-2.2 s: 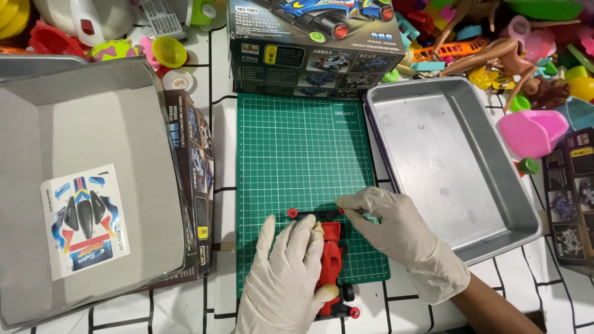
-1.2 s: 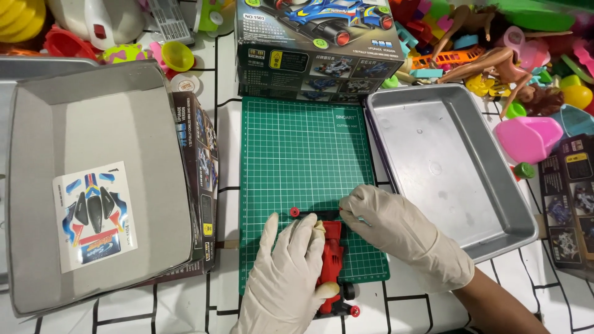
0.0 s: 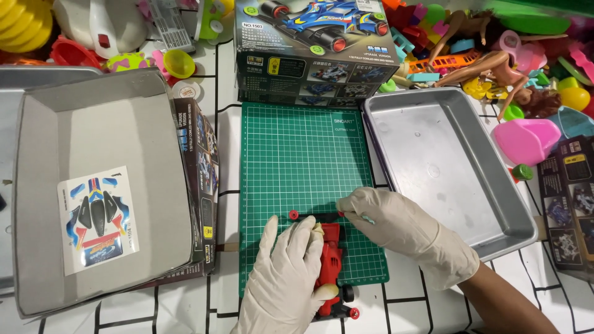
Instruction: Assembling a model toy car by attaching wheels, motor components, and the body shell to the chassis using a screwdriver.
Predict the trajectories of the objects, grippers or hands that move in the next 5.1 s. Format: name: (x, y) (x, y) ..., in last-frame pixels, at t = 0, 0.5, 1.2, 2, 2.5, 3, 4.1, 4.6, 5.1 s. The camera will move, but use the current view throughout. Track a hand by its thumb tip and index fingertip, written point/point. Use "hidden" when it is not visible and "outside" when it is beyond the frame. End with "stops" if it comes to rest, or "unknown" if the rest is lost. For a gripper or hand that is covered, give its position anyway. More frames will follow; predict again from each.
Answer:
left hand: (337, 293)/(317, 231) (337, 293)/(316, 231) (338, 293)/(316, 231) (334, 295)/(316, 230) (338, 265)/(290, 233) (342, 263)/(296, 223) (317, 288)/(325, 240) (318, 289)/(324, 245) (320, 289)/(323, 247)
right hand: (350, 212)/(340, 208) (348, 212)/(343, 210) (349, 212)/(339, 208) (354, 211)/(346, 201) (452, 116)/(449, 121) (456, 121)/(455, 128) (357, 223)/(346, 218) (357, 224)/(348, 219) (357, 223)/(350, 221)

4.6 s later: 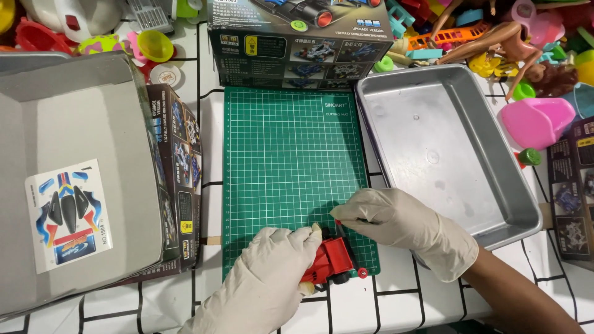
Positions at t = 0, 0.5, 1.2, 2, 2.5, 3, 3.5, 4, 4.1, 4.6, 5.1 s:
red toy race car: (317, 265) (318, 265) (319, 264) (319, 264) (320, 264) (320, 264) (319, 264) (319, 264) (319, 263) (313, 241) (319, 217)
left hand: (306, 286)/(311, 241) (308, 285)/(310, 243) (310, 287)/(314, 234) (309, 287)/(314, 239) (310, 286)/(314, 236) (309, 285)/(314, 238) (308, 285)/(313, 240) (309, 283)/(312, 245) (311, 287)/(315, 238) (325, 262)/(292, 201) (342, 225)/(299, 221)
right hand: (346, 219)/(336, 214) (345, 219)/(336, 218) (347, 218)/(344, 224) (343, 219)/(335, 217) (341, 221)/(337, 218) (344, 216)/(333, 214) (344, 219)/(342, 220) (344, 213)/(355, 228) (349, 218)/(350, 223) (410, 172)/(406, 153) (409, 178)/(409, 161)

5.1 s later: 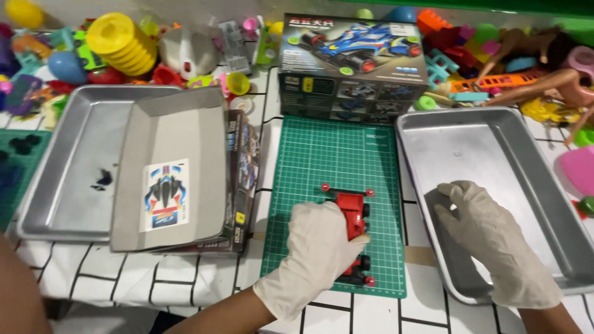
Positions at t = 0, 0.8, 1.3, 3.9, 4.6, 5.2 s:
left hand: (369, 239)/(331, 229) (61, 228)/(57, 218) (118, 200)/(118, 206) (127, 203)/(137, 207) (114, 193)/(120, 204) (51, 206)/(50, 183)
right hand: (440, 207)/(443, 192) (429, 196)/(430, 184) (438, 207)/(441, 191) (442, 203)/(441, 185) (443, 202)/(442, 182) (442, 193)/(442, 188)

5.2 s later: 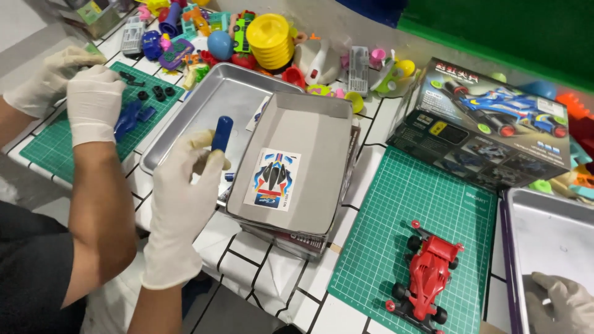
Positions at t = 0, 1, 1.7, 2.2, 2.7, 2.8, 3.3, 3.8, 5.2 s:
blue-handled screwdriver: (219, 144) (507, 323) outside outside outside outside outside (456, 325) outside
left hand: (218, 158)/(220, 138) (433, 327)/(440, 267) (426, 322)/(423, 262) (426, 317)/(424, 261) (396, 309)/(395, 292) (397, 308)/(394, 298) (401, 312)/(397, 304) (412, 312)/(405, 295) (406, 296)/(403, 266)
right hand: (539, 285)/(535, 279) (508, 331)/(520, 301) outside/(504, 318) outside/(487, 316) outside/(477, 331) outside outside/(484, 323) (481, 320)/(450, 311) outside/(438, 320)

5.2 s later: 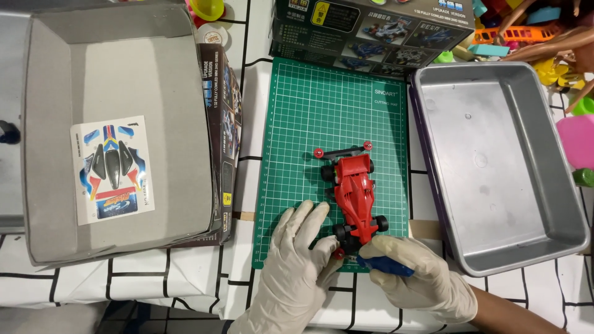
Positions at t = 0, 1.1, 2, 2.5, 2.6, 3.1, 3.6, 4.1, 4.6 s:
red toy race car: (355, 198) (354, 198) (357, 237) (358, 238) (361, 236) (357, 238) stops
blue-handled screwdriver: (383, 264) (371, 277) (421, 163) (419, 166) (418, 167) (420, 167) (419, 165) (416, 167) (418, 173)
left hand: (334, 240)/(323, 208) (336, 243)/(326, 223) (337, 318)/(325, 258) (364, 296)/(357, 222) (372, 310)/(357, 221) (356, 292)/(356, 223) stops
right hand: (378, 267)/(369, 250) (361, 275)/(376, 263) (419, 172)/(434, 134) (415, 176)/(431, 138) (413, 177)/(429, 139) (416, 177)/(434, 140) (416, 176)/(435, 138) (411, 177)/(427, 141) (409, 177)/(422, 147)

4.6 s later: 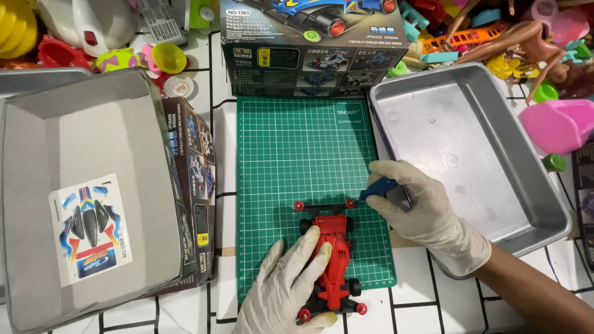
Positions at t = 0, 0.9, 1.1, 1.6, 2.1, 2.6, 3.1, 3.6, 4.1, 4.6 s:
red toy race car: (332, 258) (329, 259) (328, 259) (328, 258) (329, 257) (328, 257) (328, 257) (330, 244) (333, 235) (329, 238)
blue-handled screwdriver: (377, 188) (294, 189) (293, 188) (294, 192) (294, 196) (293, 198) (294, 199) (311, 175) (369, 192) (346, 257)
left hand: (338, 313)/(328, 246) (334, 315)/(332, 245) (335, 315)/(331, 245) (336, 314)/(330, 245) (335, 313)/(330, 246) (336, 312)/(329, 246) (337, 311)/(329, 246) (338, 302)/(328, 233) (343, 277)/(314, 219) (324, 277)/(322, 295)
right hand: (372, 192)/(373, 164) (301, 193)/(287, 163) (301, 193)/(287, 163) (302, 197)/(285, 168) (303, 199)/(284, 171) (305, 200)/(285, 172) (296, 202)/(280, 178) (309, 180)/(305, 152) (374, 179)/(371, 159) (376, 219)/(365, 210)

